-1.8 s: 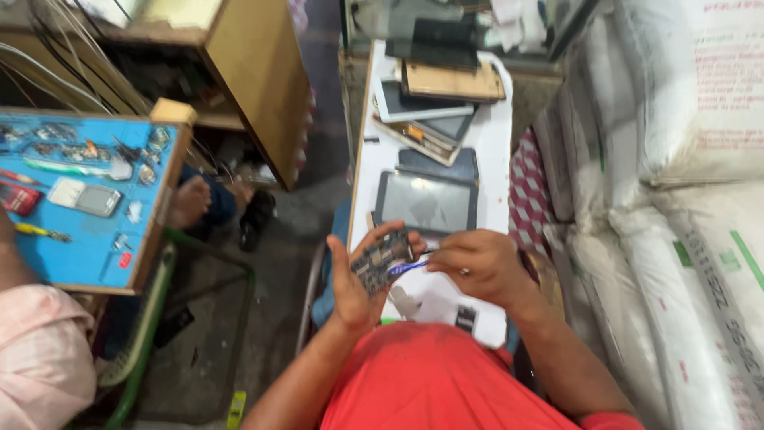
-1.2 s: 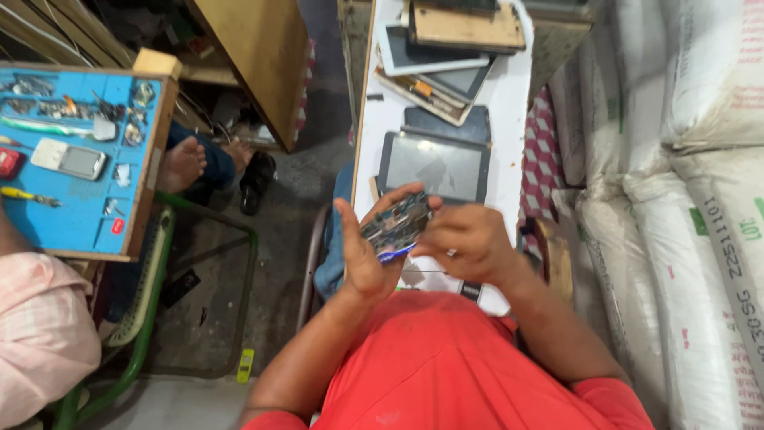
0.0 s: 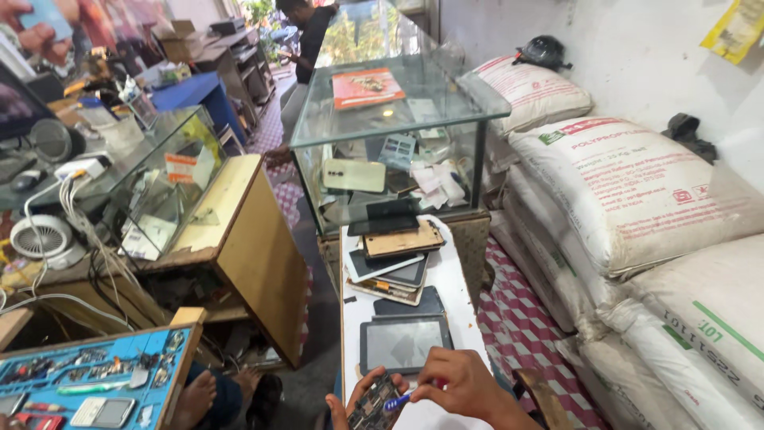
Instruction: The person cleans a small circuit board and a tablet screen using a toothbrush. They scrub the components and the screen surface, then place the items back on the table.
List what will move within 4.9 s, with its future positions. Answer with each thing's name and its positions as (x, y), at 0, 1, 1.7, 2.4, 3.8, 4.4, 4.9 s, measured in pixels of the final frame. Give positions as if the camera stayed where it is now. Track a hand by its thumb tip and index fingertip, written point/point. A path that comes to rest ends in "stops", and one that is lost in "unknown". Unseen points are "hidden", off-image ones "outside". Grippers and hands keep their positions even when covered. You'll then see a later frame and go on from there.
small blue circuit board: (374, 404) (379, 405) (365, 411) (367, 413) (370, 416) (296, 426) (378, 429)
blue and pink toothbrush: (406, 398) outside outside (396, 421) (408, 406) (497, 391) outside
left hand: (321, 396)/(379, 371) (342, 412)/(377, 373) (348, 428)/(368, 376) outside/(366, 371) outside/(389, 378) outside/(301, 389) (367, 418)/(388, 399)
right hand: (406, 408)/(419, 398) (412, 420)/(418, 414) (412, 416)/(414, 418) (404, 402)/(402, 402) (419, 408)/(418, 404) (497, 393)/(499, 384) (445, 426)/(439, 402)

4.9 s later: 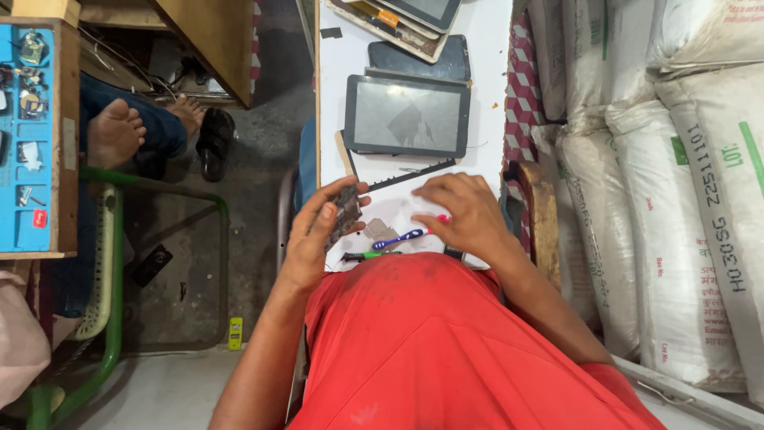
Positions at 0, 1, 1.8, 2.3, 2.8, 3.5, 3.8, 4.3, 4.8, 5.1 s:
small blue circuit board: (339, 215) (362, 185) (372, 190) (373, 195) (376, 196) (381, 192) (376, 194) stops
left hand: (328, 204)/(352, 179) (312, 164)/(374, 150) (333, 161)/(387, 156) (340, 160)/(392, 164) (338, 158)/(394, 166) (349, 162)/(399, 171) (335, 157)/(397, 167) (342, 162)/(404, 167) stops
right hand: (416, 217)/(416, 192) (416, 175)/(415, 161) (398, 175)/(393, 167) (394, 185)/(388, 181) (397, 184)/(394, 181) (388, 183)/(389, 166) (387, 181)/(388, 165) (381, 189)/(383, 187) (377, 196)/(383, 193) (390, 187)/(377, 182)

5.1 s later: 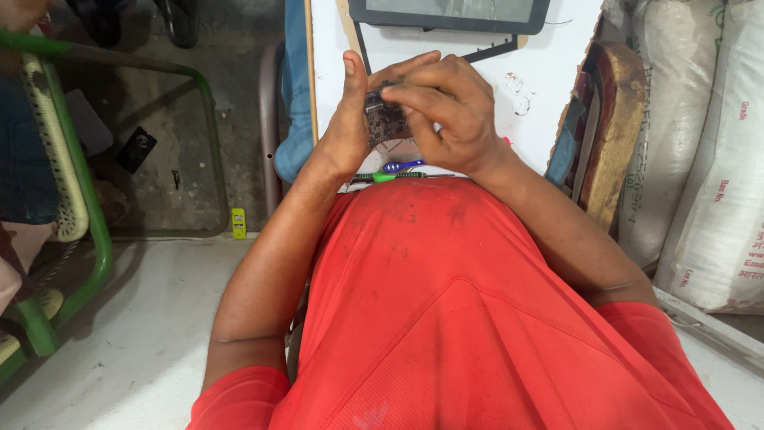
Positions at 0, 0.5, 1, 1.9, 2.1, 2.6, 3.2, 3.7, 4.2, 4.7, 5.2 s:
small blue circuit board: (386, 116) (397, 114) (384, 102) (384, 101) (384, 100) (379, 98) (378, 97) (375, 104) (378, 106) (382, 103) (388, 108)
small thin metal blade: hidden hidden hidden hidden hidden hidden hidden (492, 104) (559, 61) (496, 75) (429, 90)
left hand: (338, 61)/(433, 61) (350, 61)/(423, 91) (307, 40)/(419, 50) (306, 38)/(416, 55) (303, 38)/(414, 51) (308, 44)/(406, 51) (319, 51)/(395, 49) (318, 52)/(397, 55) (321, 59)/(397, 59) (326, 57)/(405, 59) (383, 82)/(410, 59)
right hand: (407, 99)/(390, 91) (387, 101)/(388, 76) (420, 89)/(417, 70) (423, 87)/(421, 80) (423, 82)/(422, 75) (415, 101)/(395, 92) (454, 156)/(456, 145) (492, 111)/(531, 103) (561, 63)/(572, 58) (521, 86)/(521, 82) (446, 98)/(437, 83)

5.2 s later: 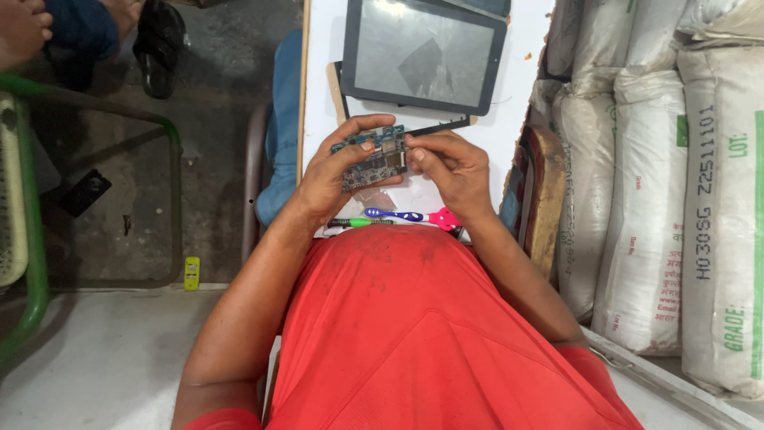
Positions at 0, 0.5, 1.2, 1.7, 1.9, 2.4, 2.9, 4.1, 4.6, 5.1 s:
small thin metal blade: (405, 146) hidden hidden (380, 153) (378, 152) hidden hidden hidden hidden hidden
left hand: (371, 137)/(391, 120) (338, 113)/(398, 126) (336, 115)/(398, 130) (334, 114)/(397, 129) (334, 115)/(396, 128) (326, 115)/(393, 128) (325, 119)/(395, 134) (320, 119)/(395, 131) (324, 118)/(398, 132) (332, 120)/(399, 131)
right hand: (418, 153)/(412, 141) (397, 150)/(395, 143) (398, 152)/(396, 148) (407, 163)/(387, 154) (405, 159)/(386, 148) (396, 157)/(373, 148) (374, 155)/(367, 150) (383, 162)/(358, 155) (389, 142)/(387, 133) (387, 144)/(376, 139)

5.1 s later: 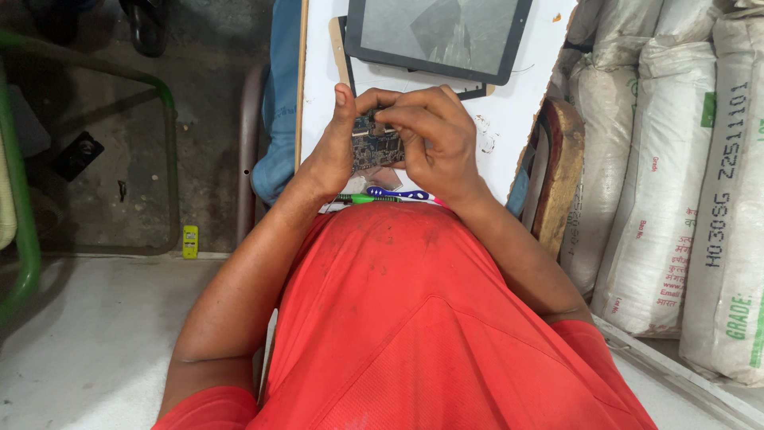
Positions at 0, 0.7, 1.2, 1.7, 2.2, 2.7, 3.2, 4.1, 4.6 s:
small blue circuit board: (377, 139) (377, 138) (374, 140) (367, 138) (369, 136) (366, 166) (333, 171) (358, 182) (361, 186)
small thin metal blade: hidden hidden hidden hidden hidden hidden hidden (377, 199) (379, 220)
left hand: (336, 87)/(409, 103) (333, 92)/(406, 105) (331, 87)/(406, 106) (304, 75)/(391, 108) (314, 82)/(389, 116) (269, 151)/(388, 111) (176, 178)/(350, 103) (259, 240)/(370, 108) (300, 331)/(370, 134)
right hand: (396, 117)/(385, 111) (390, 122)/(389, 112) (389, 134)/(389, 131) (383, 140)/(384, 130) (379, 146)/(380, 138) (424, 174)/(406, 175) (469, 244)/(445, 236) (387, 222)/(406, 216) (385, 236)/(404, 222)

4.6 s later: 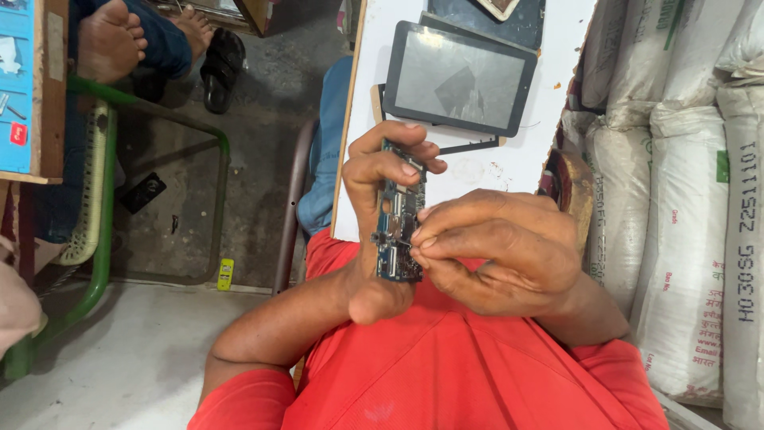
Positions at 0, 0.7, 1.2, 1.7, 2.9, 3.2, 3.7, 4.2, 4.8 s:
small blue circuit board: (400, 215) (365, 217) (391, 205) (389, 205) (391, 197) (400, 211) (401, 210) (397, 210) (402, 213)
small thin metal blade: (413, 240) (374, 251) (406, 235) hidden (461, 232) (448, 242) (424, 260) (407, 261) (468, 200)
left hand: (350, 324)/(407, 177) (323, 320)/(364, 197) (300, 258)/(387, 181) (298, 246)/(400, 179) (285, 176)/(399, 131) (282, 207)/(402, 138) (284, 216)/(399, 129) (289, 223)/(404, 126) (291, 229)/(416, 156)
right hand: (417, 255)/(433, 240) (402, 272)/(399, 268) (401, 243)/(419, 237) (401, 240)/(411, 229) (474, 223)/(513, 217) (463, 225)/(489, 226) (432, 264)/(461, 257) (413, 260)/(417, 257) (472, 207)/(488, 201)

